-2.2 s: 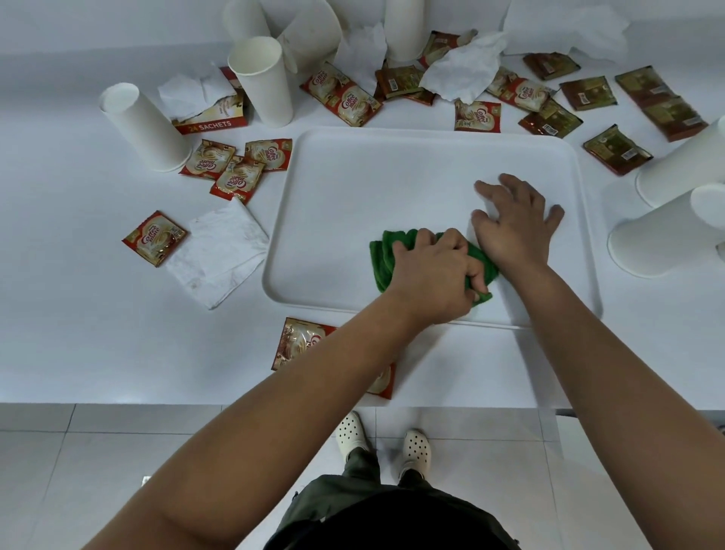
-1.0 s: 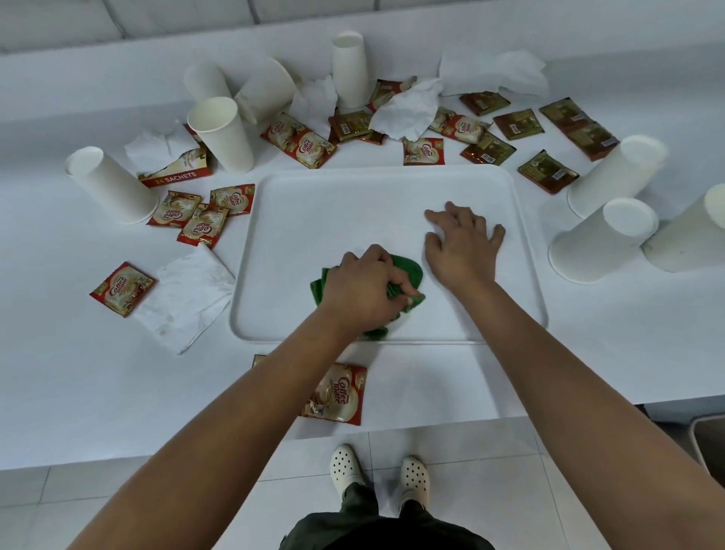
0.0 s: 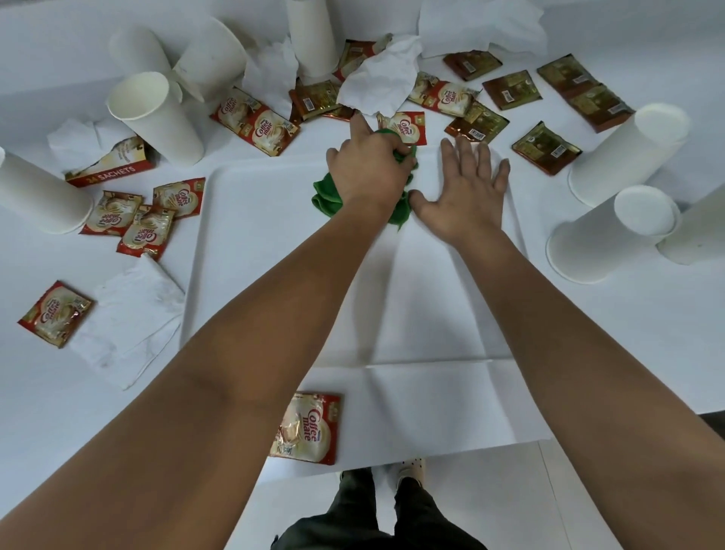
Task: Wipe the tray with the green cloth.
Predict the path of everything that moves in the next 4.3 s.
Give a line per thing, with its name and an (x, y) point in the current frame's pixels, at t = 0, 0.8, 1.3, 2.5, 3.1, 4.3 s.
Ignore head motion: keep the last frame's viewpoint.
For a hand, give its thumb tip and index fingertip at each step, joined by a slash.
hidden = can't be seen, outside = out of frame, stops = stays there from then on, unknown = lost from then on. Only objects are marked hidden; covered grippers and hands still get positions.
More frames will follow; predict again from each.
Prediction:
green cloth: (346, 191) (316, 198) (263, 204) (310, 208) (336, 195) (349, 182)
left hand: (410, 151)/(399, 145) (322, 157)/(312, 156) (245, 159)/(232, 167) (315, 159)/(313, 152) (391, 148)/(383, 149) (428, 151)/(420, 151)
right hand: (415, 189)/(449, 136) (415, 190)/(448, 137) (414, 188)/(446, 135) (411, 189)/(442, 135) (410, 191)/(448, 134) (396, 197)/(448, 137)

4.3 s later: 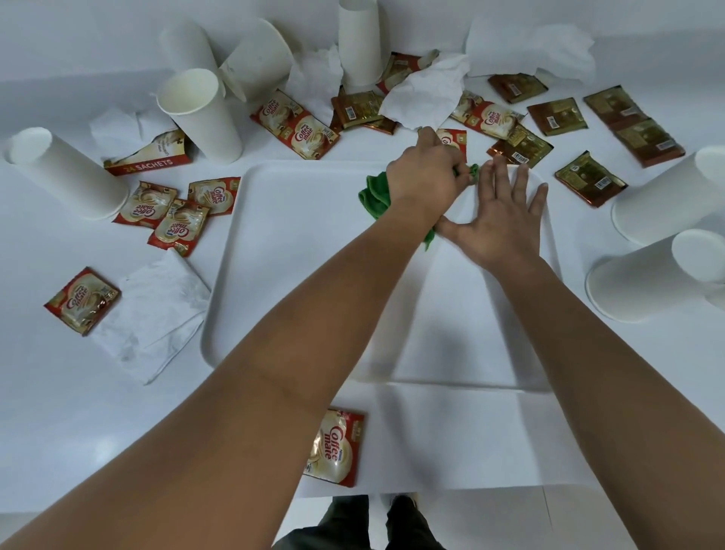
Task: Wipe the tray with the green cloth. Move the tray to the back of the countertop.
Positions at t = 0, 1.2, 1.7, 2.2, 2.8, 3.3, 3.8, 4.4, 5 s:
green cloth: (385, 195) (319, 238) (357, 285) (419, 309) (446, 350) (370, 351) (22, 345) outside outside
left hand: (470, 172)/(461, 171) (330, 181)/(321, 182) (397, 242)/(384, 238) (499, 328)/(502, 313) (444, 284)/(440, 284) (313, 278)/(315, 251) outside outside outside
right hand: (432, 214)/(490, 159) (493, 258)/(482, 249) (574, 339)/(571, 296) (575, 336)/(566, 293) (563, 341)/(561, 307) (360, 419)/(375, 311) (59, 337)/(59, 283) outside/(1, 359) outside/(18, 348)

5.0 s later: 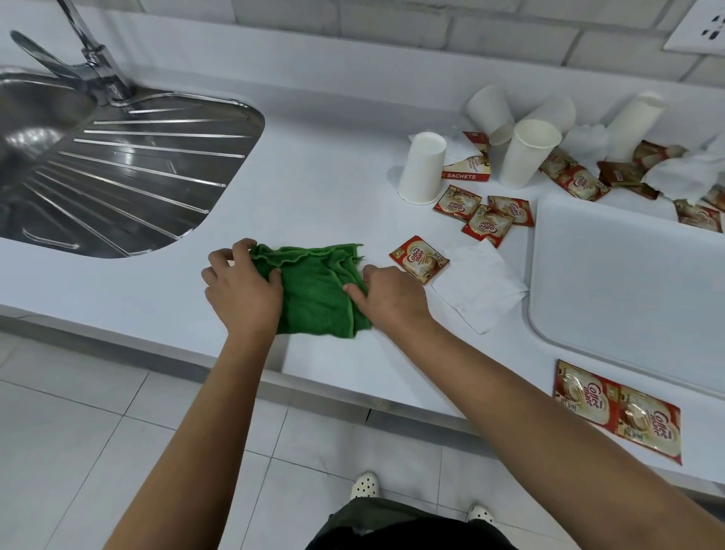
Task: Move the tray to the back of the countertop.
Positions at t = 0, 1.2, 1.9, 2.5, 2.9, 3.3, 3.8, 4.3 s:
green cloth: (315, 290) (363, 295) (363, 295) (363, 295) hidden hidden hidden hidden
white plastic tray: (640, 293) (654, 296) (650, 298) outside outside outside outside outside
left hand: (271, 273)/(248, 246) (550, 285)/(534, 260) (531, 281)/(516, 271) (583, 191)/(569, 192) (695, 167)/(677, 166) outside outside outside
right hand: (347, 278)/(368, 280) outside outside outside outside outside outside outside

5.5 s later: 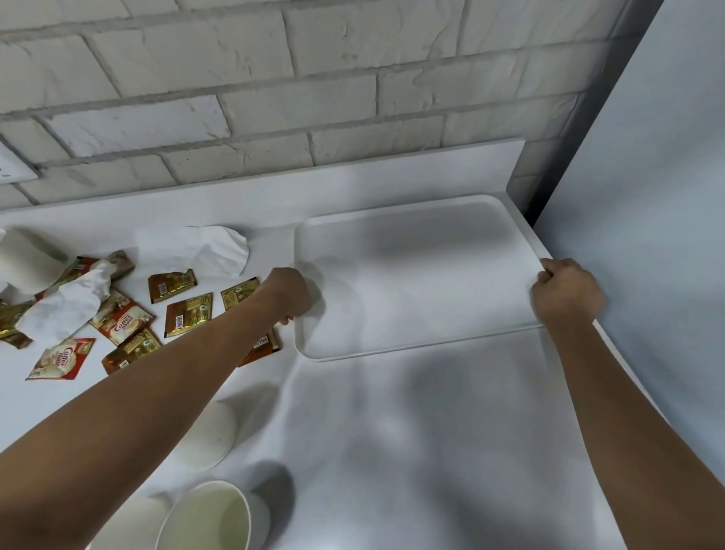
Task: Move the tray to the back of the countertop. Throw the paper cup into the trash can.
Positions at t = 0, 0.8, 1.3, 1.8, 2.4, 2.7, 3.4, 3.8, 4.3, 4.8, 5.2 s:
white plastic tray: (417, 274) (413, 267) (400, 289) stops
white paper cup: (130, 525) (130, 525) (130, 525) (130, 525) (151, 486) (204, 506) outside outside outside outside hidden
white paper cup: (215, 519) (215, 519) (215, 519) (215, 519) (260, 481) (331, 514) outside outside outside stops
left hand: (301, 298)/(299, 314) (298, 301)/(293, 307) (224, 263)/(224, 262) outside/(21, 442) outside/(79, 498) outside/(110, 534) outside outside outside outside outside
right hand: (551, 275)/(546, 265) (550, 256)/(553, 243) (428, 243)/(427, 222) (188, 501)/(226, 417) outside/(245, 487) outside/(300, 549) outside outside outside outside outside

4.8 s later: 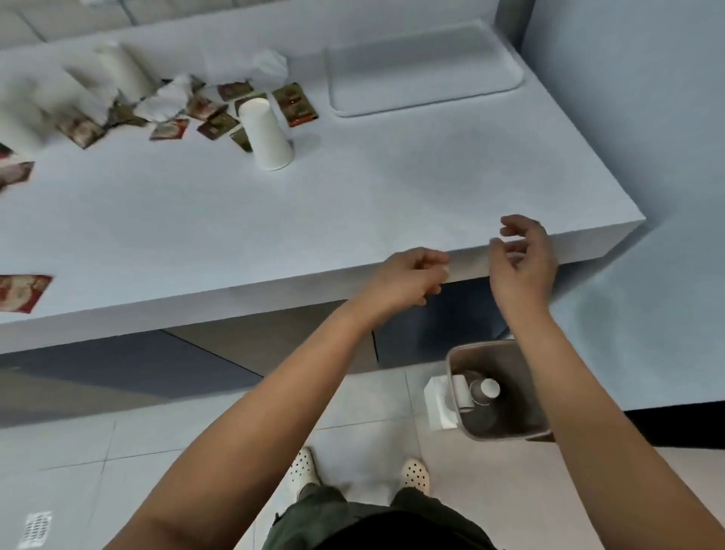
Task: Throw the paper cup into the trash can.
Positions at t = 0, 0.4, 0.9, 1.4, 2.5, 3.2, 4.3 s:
white paper cup: (265, 134) (265, 134) (265, 134) (258, 134) (253, 150) (494, 243) (503, 369)
red double coffee creamer sachet: (20, 293) (20, 293) (18, 291) (35, 273) (118, 172) (331, 225) (485, 392)
left hand: (431, 263)/(435, 253) (158, 244)/(168, 232) (2, 288)/outside (22, 261)/outside (80, 171)/(77, 165) (323, 227)/(326, 218) (474, 367)/(471, 357)
right hand: (481, 238)/(484, 217) (258, 236)/(251, 217) (147, 246)/(146, 231) (213, 166)/(257, 135) (213, 162)/(265, 129) (467, 248)/(538, 236) (504, 409)/(511, 399)

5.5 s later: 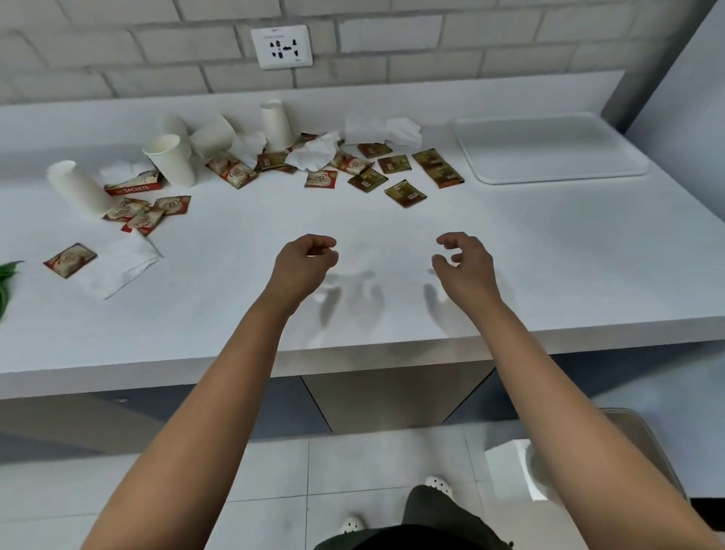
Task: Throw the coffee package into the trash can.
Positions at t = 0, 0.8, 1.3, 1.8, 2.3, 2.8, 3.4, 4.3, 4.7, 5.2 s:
red coffee creamer sachet: (321, 178) (325, 176) (318, 182) (354, 202) (457, 275) (635, 391) hidden hidden hidden hidden
gold-brown coffee sachet: (406, 194) (402, 194) (403, 195) (427, 203) (537, 291) (704, 427) hidden hidden hidden hidden
left hand: (333, 252)/(336, 243) (325, 170)/(302, 184) (322, 189)/(296, 186) (352, 205)/(338, 198) (447, 282)/(450, 260) (625, 392)/(626, 366) (655, 436)/(635, 422) (539, 231)/(540, 223) (386, 183)/(382, 186) (375, 179)/(346, 179)
right hand: (437, 254)/(438, 236) (405, 193)/(424, 188) (401, 197)/(414, 183) (437, 207)/(435, 192) (557, 297)/(562, 279) (714, 437)/outside (706, 499)/(702, 493) (606, 250)/(601, 239) (475, 193)/(467, 189) (428, 166)/(436, 159)

